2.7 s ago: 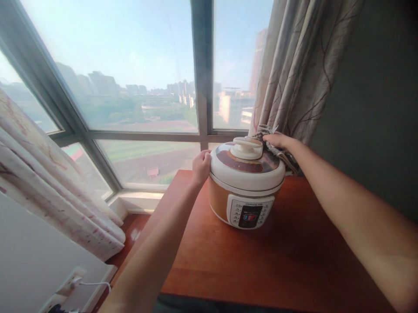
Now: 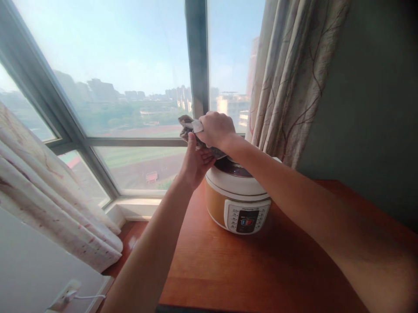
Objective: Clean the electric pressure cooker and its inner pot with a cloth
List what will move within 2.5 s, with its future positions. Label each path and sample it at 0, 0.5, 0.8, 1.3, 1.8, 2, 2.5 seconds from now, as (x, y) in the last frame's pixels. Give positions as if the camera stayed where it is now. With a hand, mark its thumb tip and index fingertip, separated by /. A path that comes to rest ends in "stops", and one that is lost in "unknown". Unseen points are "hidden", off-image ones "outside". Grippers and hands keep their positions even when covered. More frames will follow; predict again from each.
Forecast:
gray cleaning cloth: (199, 137) (201, 147) (188, 121) (214, 156) (217, 152) (219, 144) (222, 142)
left hand: (190, 132)/(214, 144) (191, 134)/(195, 133) (196, 134)/(194, 129) (214, 169)/(219, 150) (220, 158)/(221, 149) (229, 149)/(229, 146) (229, 147)/(229, 148)
right hand: (195, 128)/(202, 128) (224, 164)/(215, 151) (263, 148)/(260, 143) (248, 144)/(244, 144) (244, 143)/(238, 146) (245, 142)/(238, 144) (255, 139)/(245, 142)

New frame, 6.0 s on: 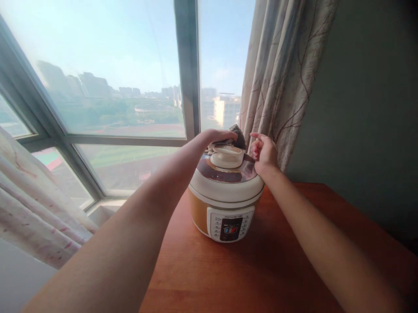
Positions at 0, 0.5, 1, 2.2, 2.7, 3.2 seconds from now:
gray cleaning cloth: (232, 139) (201, 145) (191, 156) (194, 156) (195, 182) (196, 166)
left hand: (236, 141)/(230, 145) (202, 143)/(199, 148) (201, 155)/(205, 151) (194, 164)/(200, 158) (206, 209)/(212, 181) (201, 170)/(202, 155)
right hand: (259, 137)/(252, 136) (254, 135)/(248, 137) (253, 137)/(247, 137) (223, 149)/(223, 141) stops

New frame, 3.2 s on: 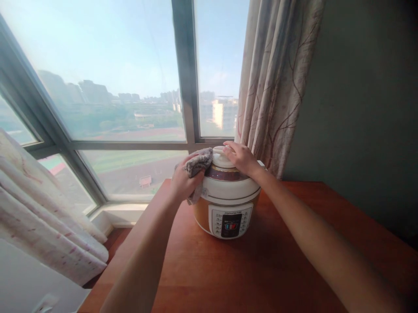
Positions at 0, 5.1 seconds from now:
gray cleaning cloth: (198, 167) (210, 176)
left hand: (203, 171)/(203, 156) (234, 200)/(241, 175)

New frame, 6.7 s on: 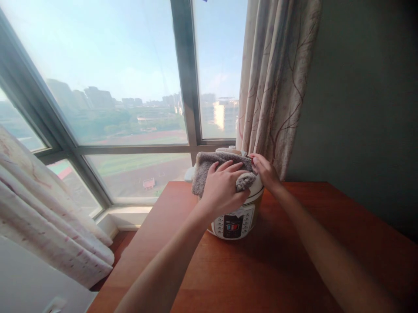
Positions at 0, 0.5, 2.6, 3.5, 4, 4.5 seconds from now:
gray cleaning cloth: (221, 173) (243, 189) (310, 197) (244, 194) (264, 187) (260, 215)
left hand: (249, 191)/(254, 176) (266, 219)/(275, 191) (309, 251)/(314, 229) (198, 165)/(202, 161) stops
right hand: (254, 157)/(249, 156) (277, 153)/(268, 151) (319, 206)/(321, 191) (237, 217)/(234, 192) (254, 201)/(270, 181) (247, 225)/(259, 203)

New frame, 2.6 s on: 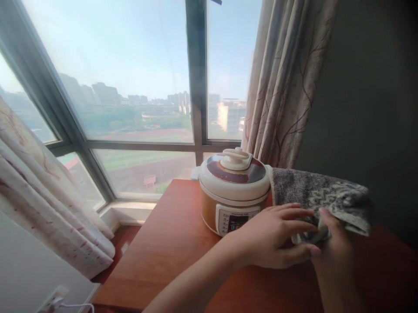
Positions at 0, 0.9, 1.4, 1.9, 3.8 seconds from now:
gray cleaning cloth: (319, 202) (251, 196) (271, 190) (266, 217) (275, 206)
left hand: (318, 255)/(322, 234) (205, 164)/(209, 161) stops
right hand: (326, 212)/(329, 197) (243, 217)/(241, 193) (260, 203)/(277, 184) (252, 227)/(266, 205) (272, 198)/(267, 191)

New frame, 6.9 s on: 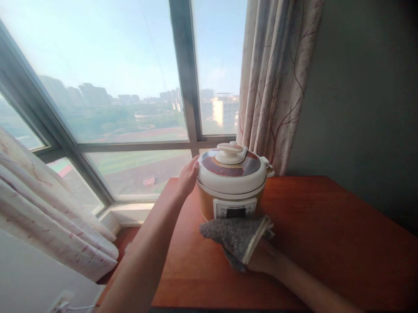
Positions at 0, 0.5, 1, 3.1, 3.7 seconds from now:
gray cleaning cloth: (238, 237) (242, 181) hidden (264, 183) (244, 236)
right hand: (238, 240)/(230, 233) (232, 208)/(228, 181) unknown

